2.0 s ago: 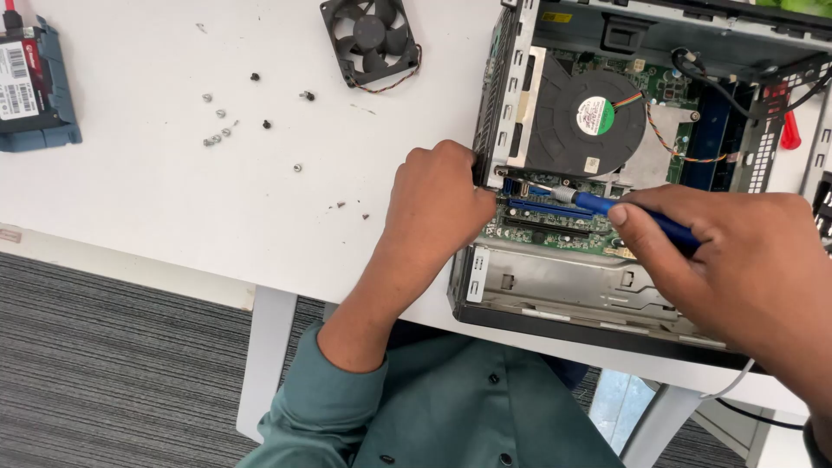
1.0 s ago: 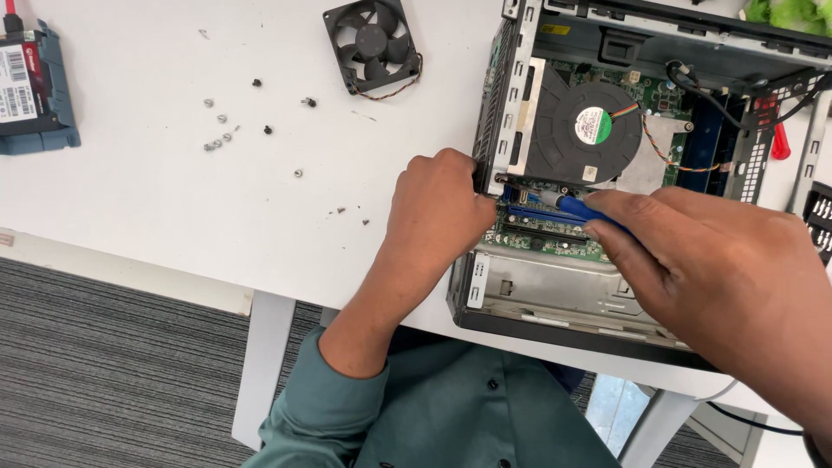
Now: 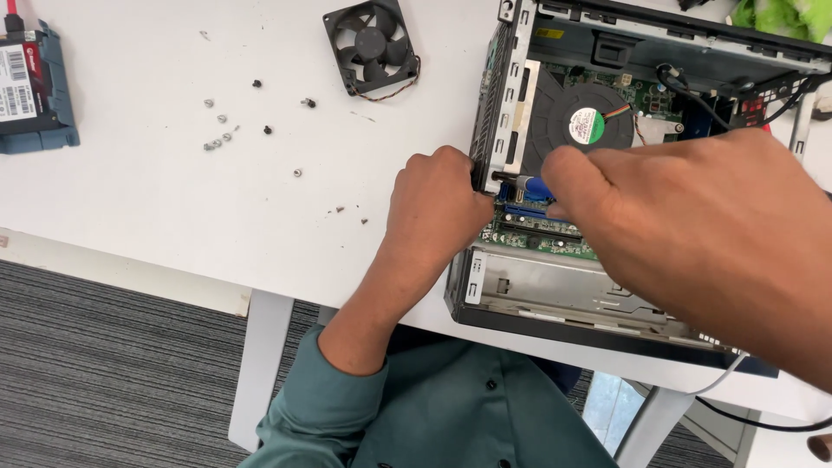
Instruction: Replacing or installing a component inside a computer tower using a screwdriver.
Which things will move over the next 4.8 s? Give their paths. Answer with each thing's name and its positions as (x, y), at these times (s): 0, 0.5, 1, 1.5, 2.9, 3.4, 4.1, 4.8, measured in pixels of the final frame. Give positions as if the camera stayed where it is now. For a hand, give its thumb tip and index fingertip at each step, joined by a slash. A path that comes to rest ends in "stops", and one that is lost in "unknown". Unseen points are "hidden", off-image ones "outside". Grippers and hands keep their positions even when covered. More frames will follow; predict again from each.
blue-handled screwdriver: (546, 190) (542, 174) (559, 158) (562, 181) (587, 180) (580, 171) hidden hidden
right hand: (581, 213)/(595, 188) (573, 187)/(594, 157) (574, 132)/(628, 138) (646, 220)/(588, 170) (593, 188)/(612, 178) (597, 192)/(593, 162) (604, 221)/(565, 174) (599, 222)/(573, 180)

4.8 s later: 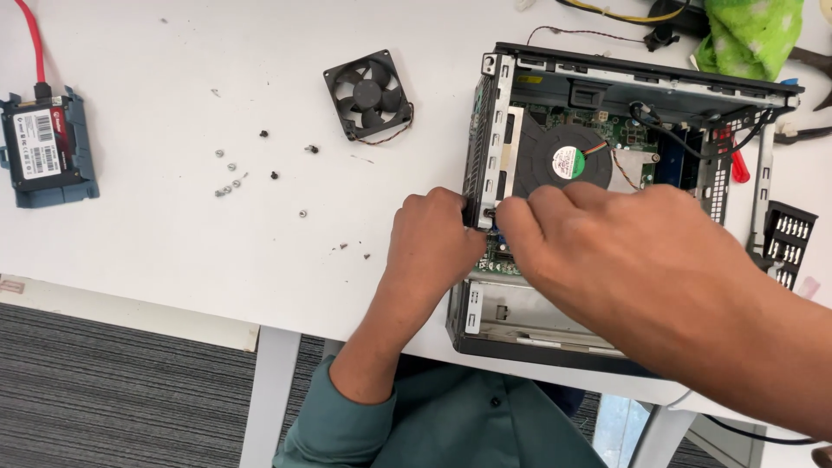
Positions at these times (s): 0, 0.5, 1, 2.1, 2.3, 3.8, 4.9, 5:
blue-handled screwdriver: hidden (523, 219) (525, 218) (508, 234) hidden hidden (522, 249) (515, 237)
left hand: (472, 229)/(463, 232) (483, 236)/(468, 230) (520, 232)/(528, 197) (507, 247)/(525, 215) (519, 242)/(537, 209) (478, 243)/(531, 220) (485, 240)/(527, 232) (496, 243)/(538, 222)
right hand: (582, 260)/(555, 223) (532, 213)/(573, 205) (570, 250)/(554, 210) (545, 262)/(577, 250) (530, 270)/(554, 228) (582, 274)/(560, 243) (588, 298)/(527, 254) (581, 281)/(564, 242)

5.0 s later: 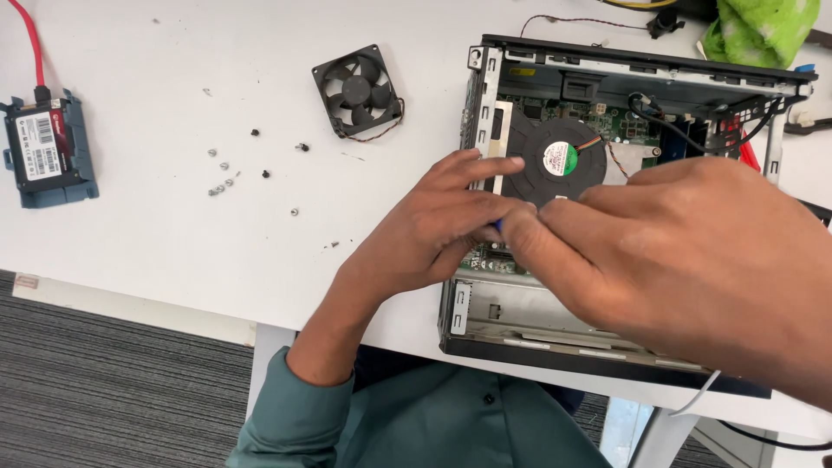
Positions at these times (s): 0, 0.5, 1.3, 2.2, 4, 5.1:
left hand: (482, 234)/(523, 210) (465, 229)/(509, 217) (506, 243)/(512, 203) (497, 238)/(497, 230) outside (573, 331)/(589, 325)
right hand: (565, 269)/(546, 230) (571, 265)/(522, 223) (545, 253)/(563, 233) (538, 264)/(520, 231) (509, 237)/(517, 227) (505, 227)/(505, 215)

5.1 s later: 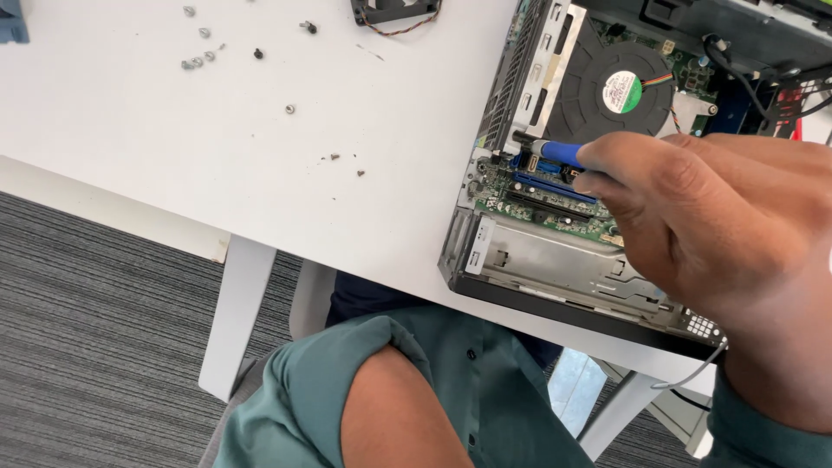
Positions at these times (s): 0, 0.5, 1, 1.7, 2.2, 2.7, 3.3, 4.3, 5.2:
blue-handled screwdriver: (567, 153) (584, 158) (565, 134) (533, 150) (550, 155) (565, 159) outside (680, 313) (746, 406)
open computer tower case: (647, 156) (647, 156) (647, 156) (647, 156) (647, 156) (647, 156) (631, 168) (639, 175) (650, 188)
left hand: (563, 294)/(576, 290) outside/(788, 38) outside (530, 171)/(541, 130) (522, 153)/(551, 134) (537, 161)/(557, 131) outside (518, 24)/(512, 4) (486, 151)/(465, 116)
right hand: (587, 162)/(602, 145) (599, 180)/(622, 154) (595, 160)/(600, 138) (612, 176)/(581, 128) (613, 176)/(582, 140) (606, 180)/(618, 146) (818, 295)/(785, 280) (698, 316)/(683, 288) (761, 350)/(754, 321)

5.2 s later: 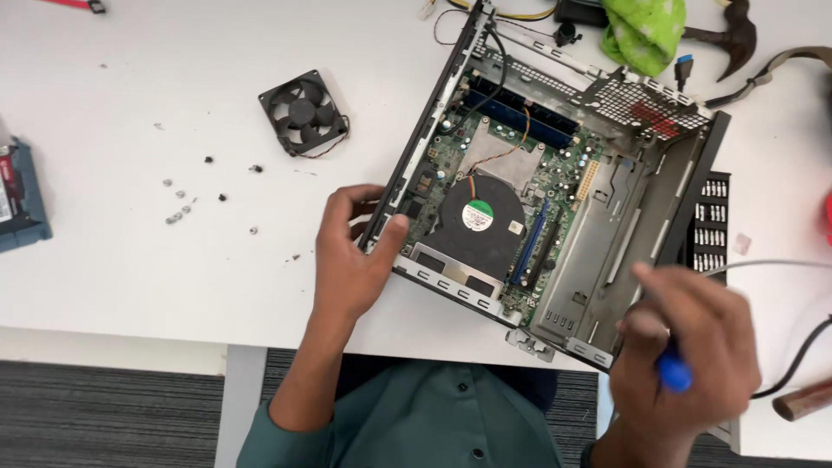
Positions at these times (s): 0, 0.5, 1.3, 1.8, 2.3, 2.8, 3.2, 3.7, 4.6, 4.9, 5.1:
blue-handled screwdriver: (671, 364) (628, 294) (694, 191) (712, 244) (811, 129) (715, 278) (706, 219) (676, 171) (726, 270) (712, 276) (692, 277)
open computer tower case: (543, 198) (530, 199) (542, 184) (544, 180) (560, 134) (530, 149) (516, 183) (491, 178) (528, 185) (537, 172) (534, 170)
left hand: (400, 215)/(378, 193) (390, 234)/(387, 182) (431, 269)/(401, 218) (439, 234)/(405, 166) (505, 235)/(435, 195) (444, 265)/(424, 181) (485, 317)/(437, 259) (482, 305)/(457, 271) (559, 282)/(568, 207) (579, 263)/(651, 172) (586, 271)/(638, 176)
right hand: (660, 310)/(654, 284) (702, 333)/(658, 261) (664, 189)/(688, 158) (686, 235)/(701, 214) (801, 107)/(783, 82) (708, 249)/(724, 254) (642, 209)/(695, 216) (620, 173)/(663, 173) (683, 278)/(697, 275) (646, 291)/(680, 288) (637, 306)/(672, 291)

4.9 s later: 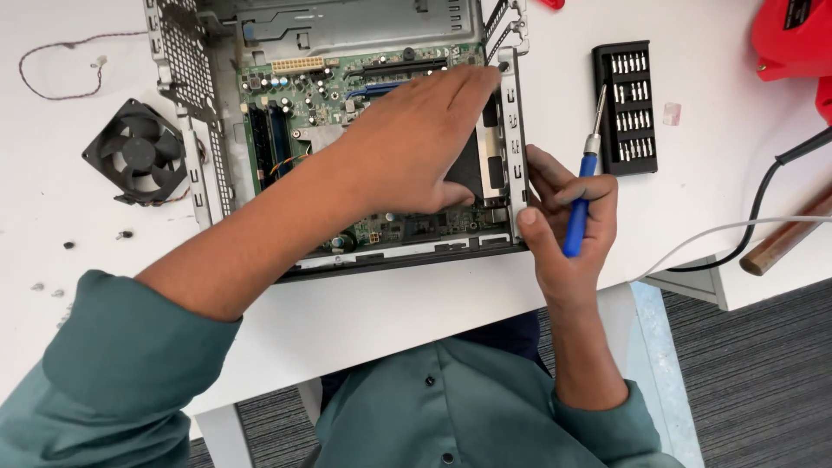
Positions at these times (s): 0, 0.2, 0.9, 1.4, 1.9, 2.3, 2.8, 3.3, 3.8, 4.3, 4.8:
blue-handled screwdriver: (588, 169) (572, 177) (563, 174) (564, 175) (576, 199) (491, 204) (477, 205) (474, 215) (548, 175) (558, 155) (559, 168)
open computer tower case: (348, 127) (343, 127) (342, 123) (335, 127) (355, 126) (299, 163) (261, 170) (313, 157) (301, 165) (303, 141) (303, 141)
small screw: (148, 347) (148, 347) (148, 347) (148, 347) (148, 347) (148, 347) (148, 347) (169, 335) (189, 323) (253, 313) hidden
left hand: (461, 201)/(489, 75) (472, 207)/(481, 84) (475, 203)/(480, 74) (483, 208)/(480, 72) (427, 249)/(420, 141) (117, 336)/(66, 323) (173, 347)/(156, 336) (207, 334)/(190, 326) (199, 326)/(190, 319) (259, 304)/(255, 291) (436, 107)/(432, 94)
right hand: (527, 211)/(564, 193) (523, 229)/(559, 198) (522, 227)/(557, 199) (526, 223)/(556, 197) (504, 238)/(534, 203) (444, 237)/(471, 236) (449, 240)/(464, 232) (443, 237)/(449, 217) (615, 200)/(564, 129) (634, 183)/(562, 131) (612, 212)/(546, 149)

